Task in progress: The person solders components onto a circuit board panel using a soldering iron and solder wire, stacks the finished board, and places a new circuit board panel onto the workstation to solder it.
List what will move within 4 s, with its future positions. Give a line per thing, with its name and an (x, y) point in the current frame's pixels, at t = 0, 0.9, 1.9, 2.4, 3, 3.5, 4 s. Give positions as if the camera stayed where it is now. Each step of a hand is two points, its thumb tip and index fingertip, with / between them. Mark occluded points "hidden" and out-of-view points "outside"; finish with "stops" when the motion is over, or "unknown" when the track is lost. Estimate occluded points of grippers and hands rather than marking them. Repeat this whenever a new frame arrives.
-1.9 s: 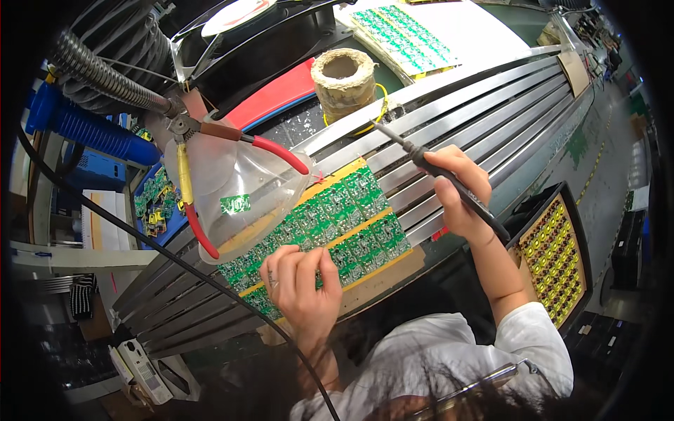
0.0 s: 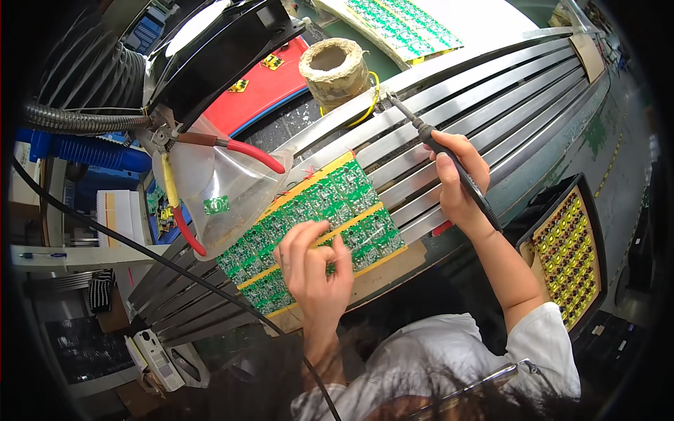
thin silver solder wire: (343, 239) (356, 244) (349, 252) (348, 240) (352, 227) (351, 248) (346, 252)
left hand: (338, 240)/(336, 245) (334, 229)/(339, 235) (322, 230)/(328, 242) (320, 230)/(320, 256) (325, 228)/(323, 243) (320, 237)/(317, 255) (324, 231)/(329, 237)

